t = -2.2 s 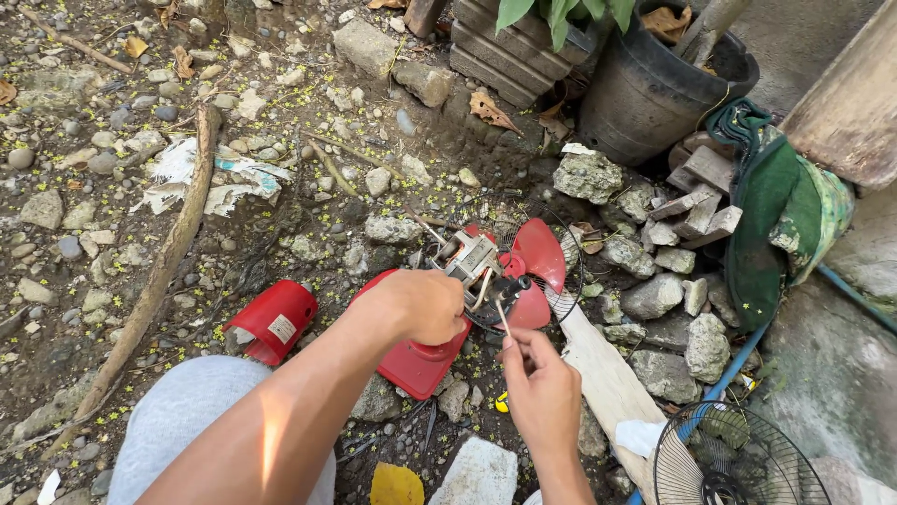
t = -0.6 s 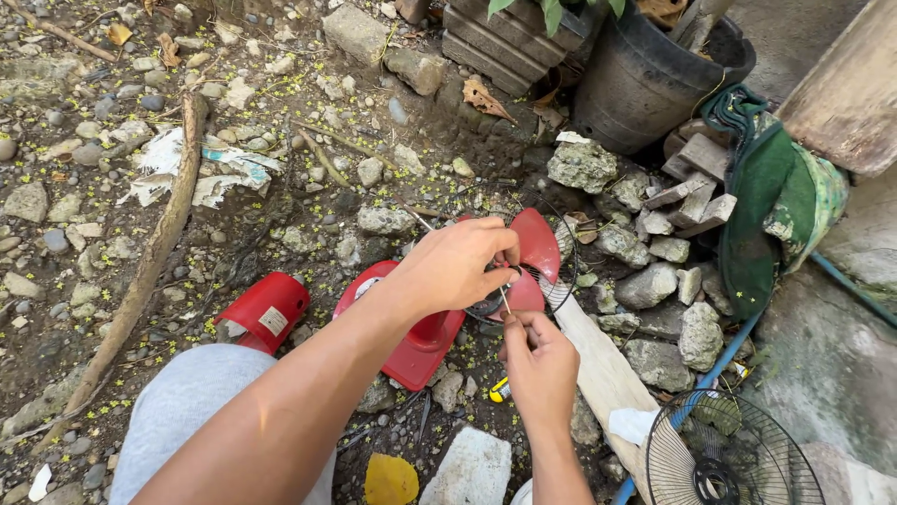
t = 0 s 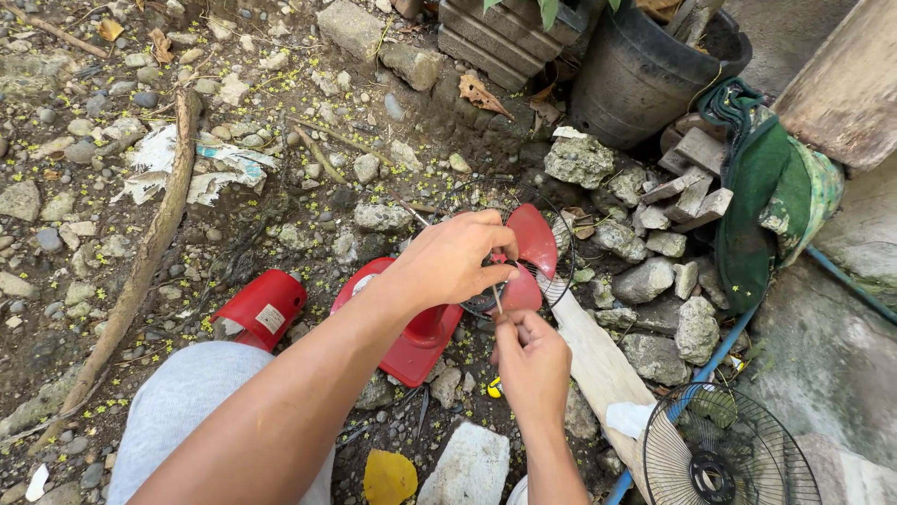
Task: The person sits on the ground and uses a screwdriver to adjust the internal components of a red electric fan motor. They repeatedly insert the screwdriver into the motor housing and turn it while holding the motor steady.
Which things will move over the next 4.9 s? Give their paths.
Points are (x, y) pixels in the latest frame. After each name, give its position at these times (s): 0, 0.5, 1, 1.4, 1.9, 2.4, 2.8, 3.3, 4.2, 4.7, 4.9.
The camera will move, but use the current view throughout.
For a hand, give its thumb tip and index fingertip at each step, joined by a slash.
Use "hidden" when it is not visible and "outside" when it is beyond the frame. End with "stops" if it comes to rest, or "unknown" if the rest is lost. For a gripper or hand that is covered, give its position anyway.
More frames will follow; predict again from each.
thin cotton swab: (498, 300) (499, 301) (505, 311) (518, 313) (508, 318) (499, 303) (497, 288) (494, 292) (525, 292) (502, 300) (507, 307)
left hand: (510, 278)/(509, 259) (511, 280)/(509, 258) (512, 277)/(508, 257) (503, 255)/(497, 246) (484, 308)/(478, 303) (465, 303)/(461, 295) (475, 258)/(497, 239) (500, 268)/(505, 258) (507, 271)/(511, 257) (509, 276)/(509, 259) (510, 277)/(502, 255)
right hand: (503, 323)/(494, 330) (504, 325)/(493, 332) (506, 327)/(497, 332) (525, 332)/(516, 332) (527, 330)/(518, 331) (515, 320)/(507, 329) (499, 307)/(492, 312) (492, 305)/(487, 315) (536, 302)/(532, 305) (513, 311)/(513, 316) (510, 314)/(509, 322)

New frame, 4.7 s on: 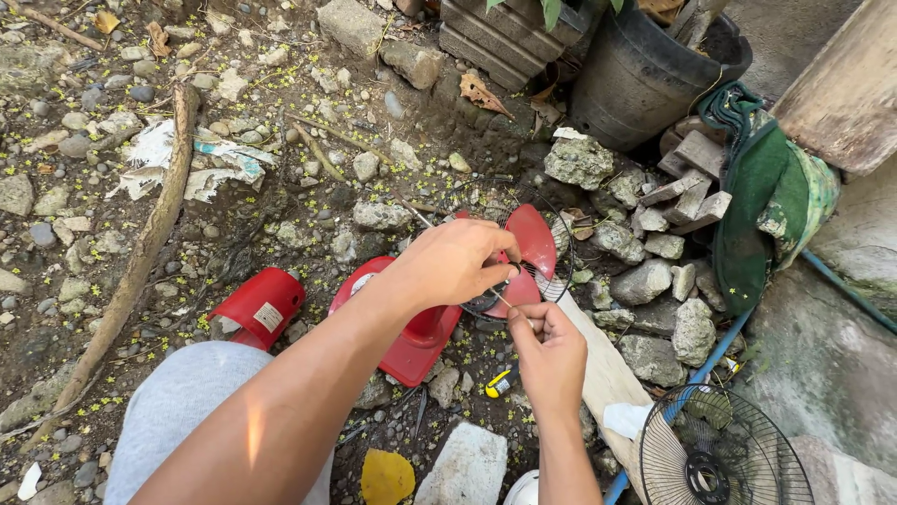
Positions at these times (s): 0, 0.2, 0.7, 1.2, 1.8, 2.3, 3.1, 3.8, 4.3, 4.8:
thin cotton swab: (503, 300) (507, 307) (520, 306) (525, 305) (531, 251) (511, 259) (506, 288) (521, 289) (521, 288) (516, 265)
left hand: (511, 277)/(511, 260) (512, 278)/(504, 256) (490, 250)/(491, 249) (491, 300)/(488, 296) (475, 296)/(461, 294) (450, 347)/(437, 310) (456, 337)/(438, 305) stops
right hand: (514, 311)/(514, 316) (511, 314)/(510, 323) (525, 313)/(523, 312) (535, 313)/(531, 310) (544, 238)/(539, 255) (523, 241)/(527, 259) (526, 284)/(521, 298) (540, 286)/(532, 298) (538, 283)/(529, 296) (522, 252)/(519, 272)

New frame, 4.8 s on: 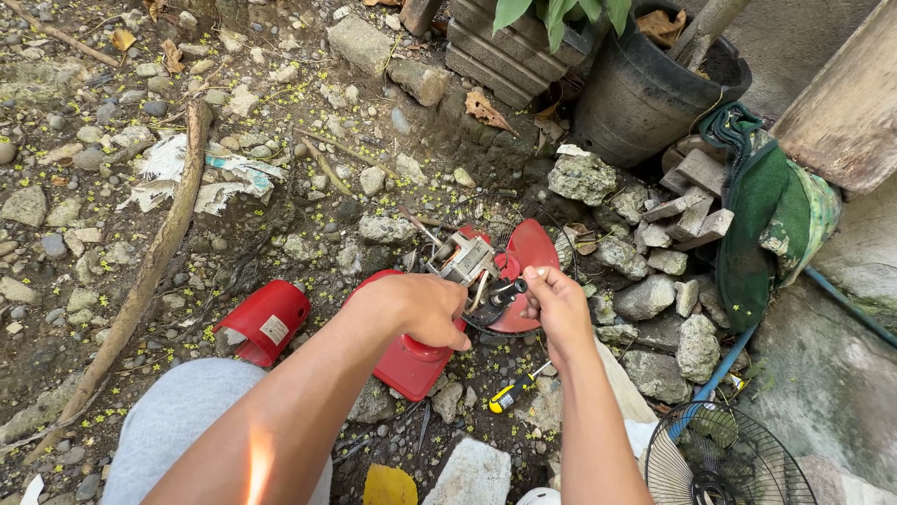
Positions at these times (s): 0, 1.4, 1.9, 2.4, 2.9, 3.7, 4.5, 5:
thin cotton swab: (521, 281) (540, 319) (534, 312) (540, 310) (506, 342) (512, 315) (486, 312) (502, 309)
left hand: (462, 349)/(443, 320) (463, 348)/(445, 318) (462, 348)/(442, 320) (465, 340)/(440, 331) (461, 354)/(463, 330) (424, 349)/(414, 341) (448, 353)/(428, 327) (448, 350)/(421, 337)
right hand: (527, 268)/(524, 288) (549, 320)/(541, 317) (549, 306)/(546, 308) (551, 323)/(545, 325) (520, 352)/(514, 357) (522, 335)/(518, 319) (487, 322)/(491, 308) (519, 316)/(518, 305)

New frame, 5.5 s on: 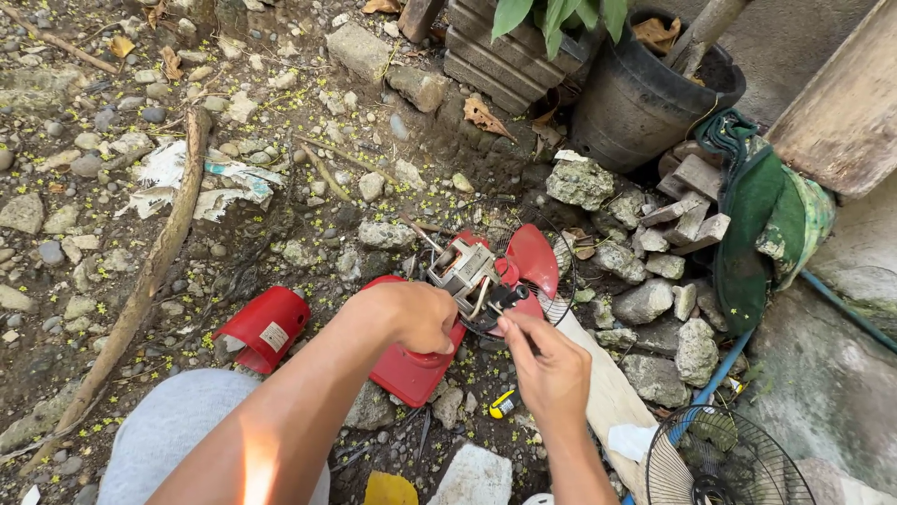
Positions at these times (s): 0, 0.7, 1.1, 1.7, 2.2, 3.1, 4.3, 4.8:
thin cotton swab: (500, 313) (518, 343) (565, 308) (522, 280) (533, 270) (522, 272) (510, 277) (525, 268)
left hand: (442, 352)/(434, 338) (488, 342)/(464, 358) (465, 370)/(427, 368) (436, 333)/(434, 329) (440, 314)/(426, 299) (445, 318)/(429, 301) (445, 322)/(426, 306) (445, 322)/(427, 308)
right hand: (509, 325)/(511, 315) (546, 332)/(540, 363) (580, 317)/(577, 308) (532, 285)/(532, 276) (552, 265)/(545, 259) (538, 261)/(535, 260) (525, 268)/(522, 262) (538, 264)/(537, 255)

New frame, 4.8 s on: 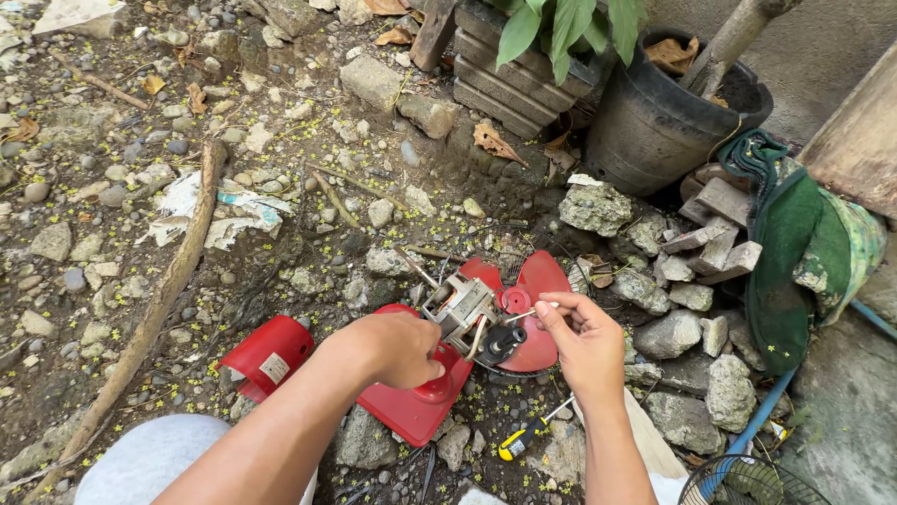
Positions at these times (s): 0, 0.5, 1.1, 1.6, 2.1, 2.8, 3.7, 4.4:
thin cotton swab: (528, 313) (532, 320) (523, 326) (519, 323) (517, 325) (514, 332) (539, 313) (557, 303)
left hand: (438, 372)/(422, 354) (437, 372)/(420, 356) (439, 371)/(423, 353) (437, 372)/(421, 354) (435, 371)/(421, 352) (433, 373)/(417, 355) (517, 332)/(509, 304) (485, 308)/(479, 318)
right hand: (543, 309)/(542, 298) (546, 315)/(545, 306) (545, 326)/(544, 316) (536, 327)/(537, 316) (535, 330)/(534, 317) (531, 329)/(527, 317) (557, 320)/(558, 300) (586, 310)/(578, 300)

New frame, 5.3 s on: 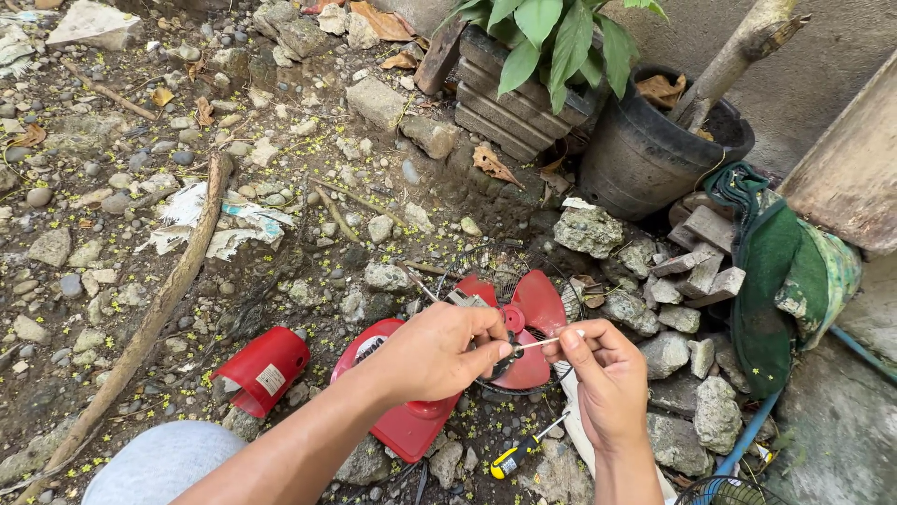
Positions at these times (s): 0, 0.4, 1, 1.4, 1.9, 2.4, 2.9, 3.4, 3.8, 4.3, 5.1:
thin cotton swab: (541, 342) (543, 339) (577, 317) (515, 344) (511, 347) (513, 340) (510, 344) (509, 337) (516, 331) stops
left hand: (505, 350)/(498, 352) (513, 354)/(491, 360) (474, 396)/(461, 402) (442, 445)/(423, 431) (438, 436)/(427, 404) (440, 437)/(427, 403) (441, 438)/(429, 403) stops
right hand: (570, 336)/(562, 335) (572, 332)/(566, 335) (605, 321)/(595, 322) (532, 342)/(528, 344) (526, 359)/(522, 344) (527, 342)/(521, 335) (524, 345)/(518, 337) (519, 335)/(518, 328) (524, 331)/(525, 327) (518, 332)/(518, 315) (520, 327)/(526, 312)

